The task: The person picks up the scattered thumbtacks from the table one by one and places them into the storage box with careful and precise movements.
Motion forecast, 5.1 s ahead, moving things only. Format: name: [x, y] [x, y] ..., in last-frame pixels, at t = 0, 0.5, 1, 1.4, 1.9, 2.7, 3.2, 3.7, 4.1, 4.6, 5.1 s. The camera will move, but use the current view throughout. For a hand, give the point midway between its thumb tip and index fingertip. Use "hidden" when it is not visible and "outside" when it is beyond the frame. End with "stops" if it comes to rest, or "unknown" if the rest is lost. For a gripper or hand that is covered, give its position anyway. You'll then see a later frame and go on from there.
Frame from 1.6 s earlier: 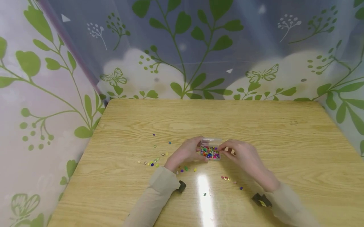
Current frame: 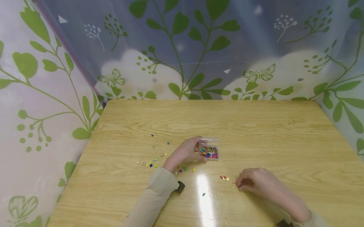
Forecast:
dark blue thumbtack: [238, 187] [232, 169] [215, 150] hidden hidden hidden hidden hidden hidden hidden hidden
gold thumbtack: [227, 178] [227, 178] [227, 178] [227, 178] [227, 178] [226, 177] [224, 158] [214, 145] hidden hidden hidden
right hand: [235, 184] [229, 168] [216, 149] [216, 147] [227, 172] [224, 175] [221, 157] [214, 144] [219, 152] [217, 173] [219, 175]

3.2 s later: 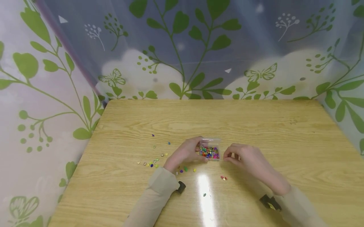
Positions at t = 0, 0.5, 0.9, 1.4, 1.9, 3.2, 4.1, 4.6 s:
gold thumbtack: [225, 158] [215, 146] hidden hidden hidden hidden hidden hidden
pink thumbtack: [222, 177] [222, 177] [222, 177] [222, 177] [220, 177] [214, 151] hidden hidden
right hand: [222, 157] [215, 144] [220, 152] [218, 173] [220, 175] [215, 151] [220, 169] [223, 169]

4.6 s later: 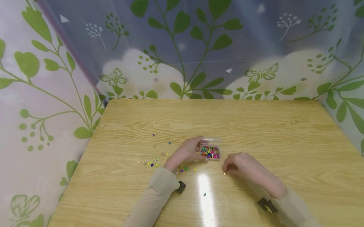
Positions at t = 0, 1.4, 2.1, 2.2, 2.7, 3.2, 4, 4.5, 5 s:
shiny red thumbtack: [225, 173] [223, 169] [221, 156] [218, 153] hidden hidden hidden hidden hidden
green thumbtack: [205, 194] [205, 194] [205, 194] [205, 194] [205, 194] [204, 195] [209, 156] hidden hidden
right hand: [223, 169] [221, 165] [218, 156] [217, 152] [209, 165] [203, 194] [209, 155] [214, 139] [211, 147]

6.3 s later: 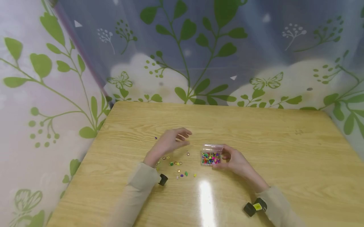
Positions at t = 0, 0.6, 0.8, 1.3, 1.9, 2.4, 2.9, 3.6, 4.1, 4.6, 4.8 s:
dark blue thumbtack: [156, 138] [157, 138] [158, 137] [171, 139] [207, 151] hidden hidden hidden hidden hidden hidden
yellow thumbtack: [140, 164] [140, 164] [140, 164] [140, 164] [140, 164] [140, 164] [141, 164] [141, 164] [143, 158] [158, 154] [170, 156]
left hand: [189, 138] [160, 137] [160, 136] [172, 139] [205, 151] [206, 152] [175, 145] [144, 161] [144, 156] [159, 153] [171, 154]

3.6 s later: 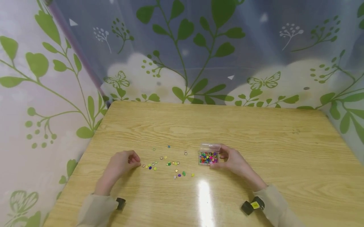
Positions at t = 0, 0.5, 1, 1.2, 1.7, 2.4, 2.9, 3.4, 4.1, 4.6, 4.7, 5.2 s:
yellow thumbtack: [139, 164] [140, 159] [156, 155] [167, 156] [199, 152] hidden hidden hidden hidden hidden hidden hidden
light green thumbtack: [154, 149] [154, 149] [154, 149] [154, 149] [154, 149] hidden hidden [154, 148] [166, 146] [193, 151] [197, 151] [202, 149]
left hand: [142, 161] [141, 156] [157, 153] [168, 154] [198, 152] [188, 143] [159, 142] [155, 146] [168, 145] [193, 149] [197, 150] [202, 147]

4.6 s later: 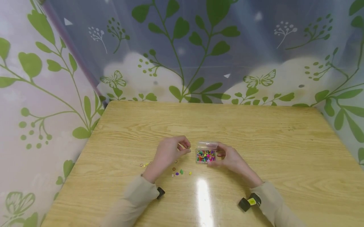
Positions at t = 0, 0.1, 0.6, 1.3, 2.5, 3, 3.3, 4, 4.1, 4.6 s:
light green thumbtack: [190, 149] [195, 149] [200, 148] hidden hidden hidden hidden hidden hidden hidden
light blue thumbtack: [166, 145] [166, 145] [166, 145] [166, 145] [172, 144] [188, 150] [198, 149] hidden hidden hidden
left hand: [190, 148] [194, 149] [199, 146] [168, 141] [173, 143] [190, 149] [199, 149] [195, 146] [190, 145] [160, 145]

